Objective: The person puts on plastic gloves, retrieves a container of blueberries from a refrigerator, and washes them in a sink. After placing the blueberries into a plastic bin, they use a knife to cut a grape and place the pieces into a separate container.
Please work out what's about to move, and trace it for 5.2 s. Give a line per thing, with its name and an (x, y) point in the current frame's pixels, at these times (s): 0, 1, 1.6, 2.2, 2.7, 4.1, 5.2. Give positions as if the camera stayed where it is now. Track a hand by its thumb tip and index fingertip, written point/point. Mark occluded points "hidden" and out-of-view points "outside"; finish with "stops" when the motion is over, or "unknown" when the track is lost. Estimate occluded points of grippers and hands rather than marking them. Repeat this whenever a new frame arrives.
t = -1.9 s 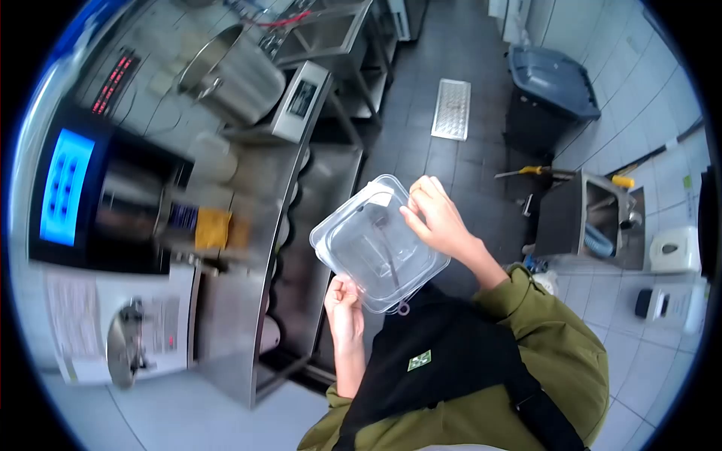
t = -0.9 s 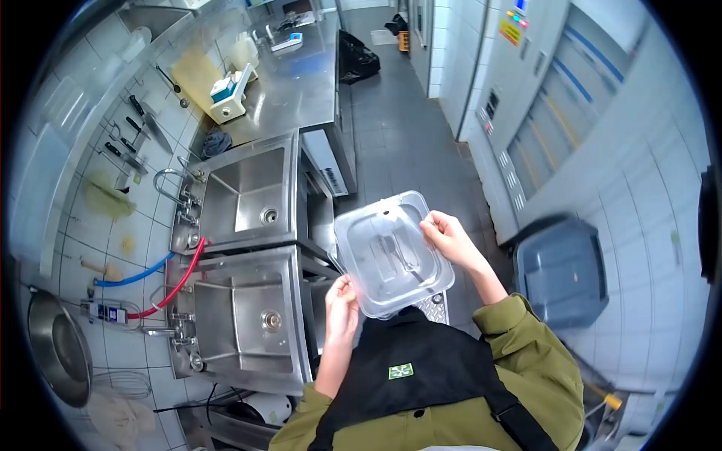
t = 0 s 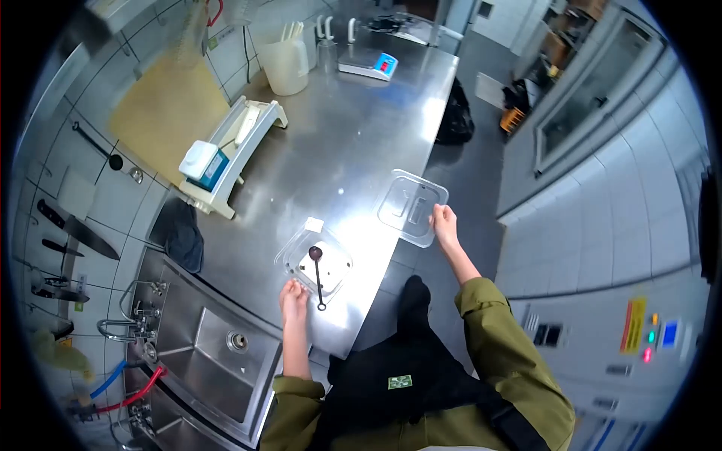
clear plastic container with white label: (315, 262) (409, 77) stops
clear plastic lid: (412, 207) hidden (405, 77) stops
left hand: (299, 283)/(296, 281) (451, 37)/(451, 44) (432, 16)/(427, 17) (452, 18)/(446, 19) (452, 33)/(445, 31) (490, 26)/(488, 28) (495, 41)/(495, 40)
right hand: (435, 203)/(432, 214) (514, 98)/(515, 108) (510, 75)/(507, 75) (471, 25)/(464, 28) (476, 36)/(478, 39) (494, 32)/(491, 33) (496, 35)/(489, 37)

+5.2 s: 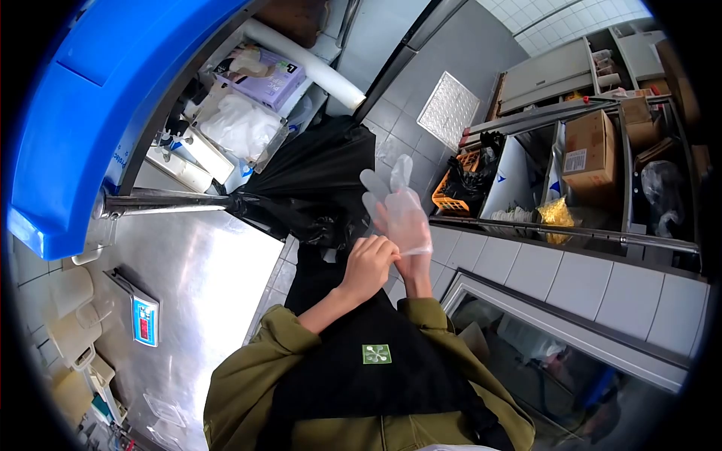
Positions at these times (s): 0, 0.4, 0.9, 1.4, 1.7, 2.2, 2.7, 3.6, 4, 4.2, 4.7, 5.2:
left hand: (392, 257)/(393, 256) (380, 260)/(378, 258) (364, 243)/(366, 247) (397, 259)/(390, 253) (395, 263)/(392, 262) (396, 264)/(389, 258) (385, 265)/(384, 263) (231, 120)/(227, 121) (224, 107)/(221, 108) (231, 118)/(227, 120) (227, 112)/(226, 113) (223, 156)/(227, 159)
right hand: (423, 212)/(402, 193) (386, 239)/(383, 228) (423, 237)/(403, 219) (433, 232)/(407, 205) (429, 221)/(413, 197) (375, 224)/(363, 208) (411, 211)/(376, 189) (397, 192)/(374, 183) (381, 183)/(356, 179) (374, 181)/(346, 178) (377, 185)/(350, 181) (296, 172)/(282, 155)

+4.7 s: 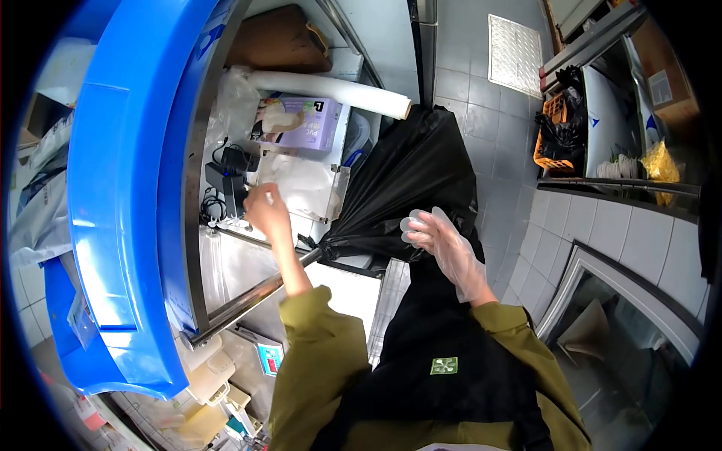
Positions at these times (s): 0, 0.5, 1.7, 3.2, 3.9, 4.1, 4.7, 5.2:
stainless steel refrigerator door: hidden hidden hidden hidden hidden hidden (360, 358) (396, 424)
left hand: (272, 188)/(272, 188) (274, 256)/(280, 255) (461, 321)/(455, 335) (424, 410)/(422, 403) (396, 400)/(385, 387) (391, 405)/(382, 386) (351, 413)/(347, 409) outside
right hand: (446, 217)/(420, 215) (343, 253)/(329, 230) (470, 334)/(472, 329) (417, 411)/(410, 409) (434, 398)/(429, 400) (437, 404)/(429, 405) (400, 420)/(402, 420) (367, 407)/(370, 404)

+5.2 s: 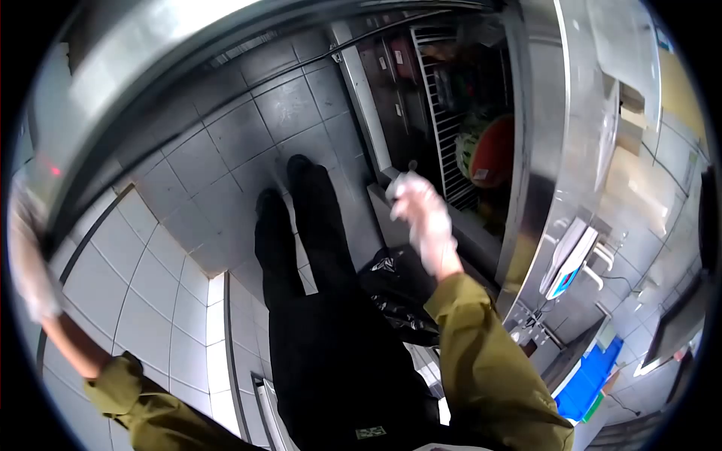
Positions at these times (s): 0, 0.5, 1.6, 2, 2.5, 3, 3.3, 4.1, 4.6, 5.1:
stainless steel refrigerator door: (192, 56) (246, 34) (433, 270) (433, 270) hidden hidden hidden hidden hidden hidden
blueberry clamshell box with colorful label: (449, 90) (456, 82) (637, 346) hidden hidden hidden hidden hidden outside hidden
right hand: (415, 188)/(403, 189) (438, 101)/(446, 94) (599, 347)/(589, 343) unknown

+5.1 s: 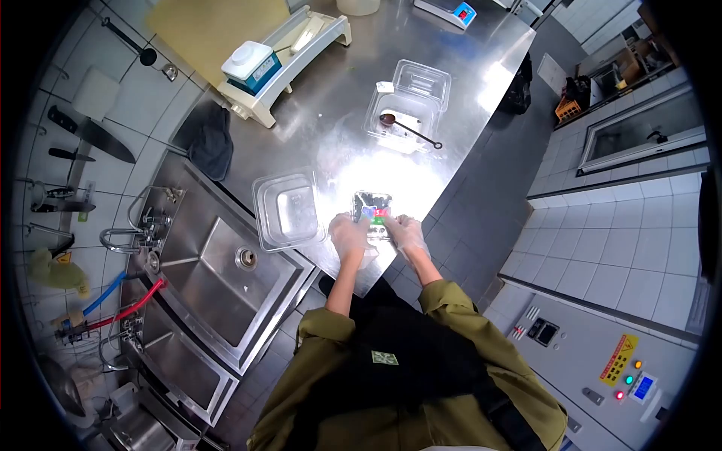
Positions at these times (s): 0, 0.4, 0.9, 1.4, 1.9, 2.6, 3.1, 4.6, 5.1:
blueberry clamshell box with colorful label: (372, 211) (371, 212) (342, 182) (266, 226) (271, 194) (288, 172) (288, 143) (260, 155) (260, 155)
left hand: (364, 218)/(351, 221) (352, 197)/(354, 202) (324, 158)/(279, 133) (227, 221)/(226, 225) (215, 195)/(218, 191) (245, 179)/(236, 170) (244, 149)/(259, 148) (257, 244)/(260, 212) (197, 253)/(219, 262)
right hand: (387, 217)/(391, 230) (399, 210)/(399, 216) (367, 197)/(374, 203) (295, 220)/(290, 217) (287, 211)/(285, 208) (275, 180)/(286, 168) (283, 159)/(284, 156) (304, 308)/(312, 305) (315, 222)/(321, 213)

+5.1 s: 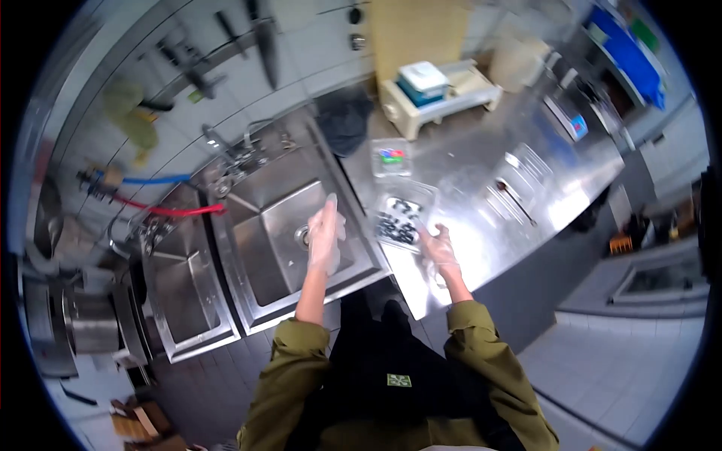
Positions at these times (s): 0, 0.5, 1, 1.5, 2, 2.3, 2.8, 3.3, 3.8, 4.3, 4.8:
clear square plastic bin: (402, 214) (318, 225) (268, 196) (270, 202) (272, 204) (271, 210) (270, 207) (263, 205) (318, 214) (345, 216) (423, 213)
left hand: (325, 198)/(337, 218) (267, 142)/(266, 140) (278, 182)/(280, 180) (212, 232)/(212, 226) (241, 161)/(243, 160) (256, 147)/(257, 148) (256, 145)/(258, 144) (262, 140)/(261, 141) (252, 213)/(255, 212) (356, 239)/(361, 224) (421, 236)/(419, 233)
right hand: (423, 234)/(428, 231) (349, 238)/(355, 231) (288, 217)/(291, 210) (291, 208)/(286, 196) (298, 208)/(296, 195) (302, 211)/(296, 195) (294, 208)/(293, 194) (287, 214)/(285, 199) (337, 236)/(345, 214) (373, 240)/(376, 217) (439, 243)/(441, 220)

